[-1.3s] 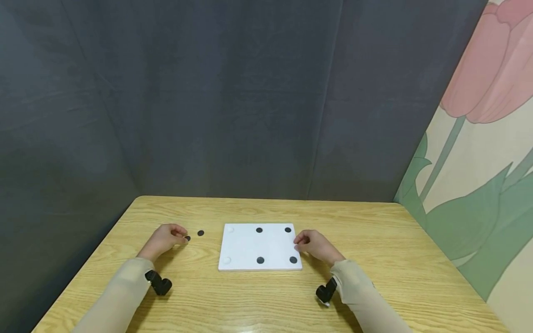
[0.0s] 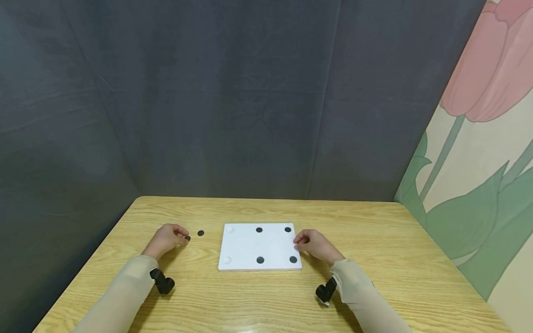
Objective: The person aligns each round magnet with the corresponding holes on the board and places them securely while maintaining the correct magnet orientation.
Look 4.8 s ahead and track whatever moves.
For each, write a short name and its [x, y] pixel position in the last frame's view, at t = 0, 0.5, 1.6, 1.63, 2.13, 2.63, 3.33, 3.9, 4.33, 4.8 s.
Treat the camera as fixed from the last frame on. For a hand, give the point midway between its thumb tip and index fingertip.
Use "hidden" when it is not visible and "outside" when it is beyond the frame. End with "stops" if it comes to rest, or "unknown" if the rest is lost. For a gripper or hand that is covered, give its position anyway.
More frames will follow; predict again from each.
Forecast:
round black magnet: [187, 239] [188, 239] [188, 238] [188, 238] [187, 238] [188, 237] [195, 233] [206, 235] [214, 239] [221, 244]
left hand: [193, 240] [193, 240] [193, 240] [193, 240] [192, 240] [193, 237] [201, 236] [213, 238] [221, 241] [227, 246]

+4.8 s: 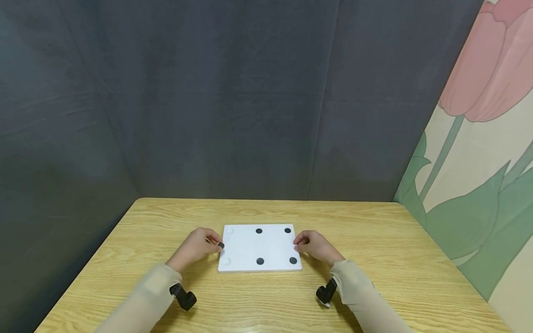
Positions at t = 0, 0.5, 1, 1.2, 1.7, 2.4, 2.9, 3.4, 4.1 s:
round black magnet: [221, 245] [227, 251] [228, 257] [228, 258] [226, 259] [226, 259] [226, 260] [227, 261] hidden
left hand: [227, 248] [234, 254] [234, 259] stops

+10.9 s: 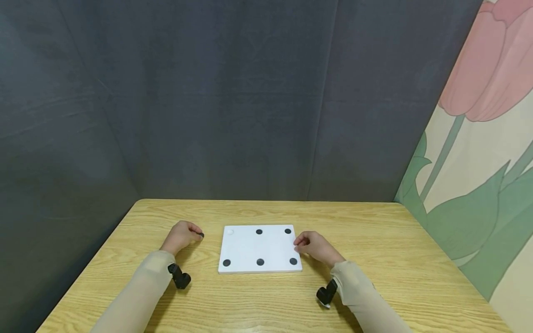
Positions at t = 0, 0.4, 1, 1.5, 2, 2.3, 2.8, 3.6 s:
round black magnet: [202, 235] [205, 232] [212, 228] [221, 226] [225, 227] [227, 229] stops
left hand: [208, 236] [211, 235] [220, 230] [227, 228] [232, 229] [234, 230] stops

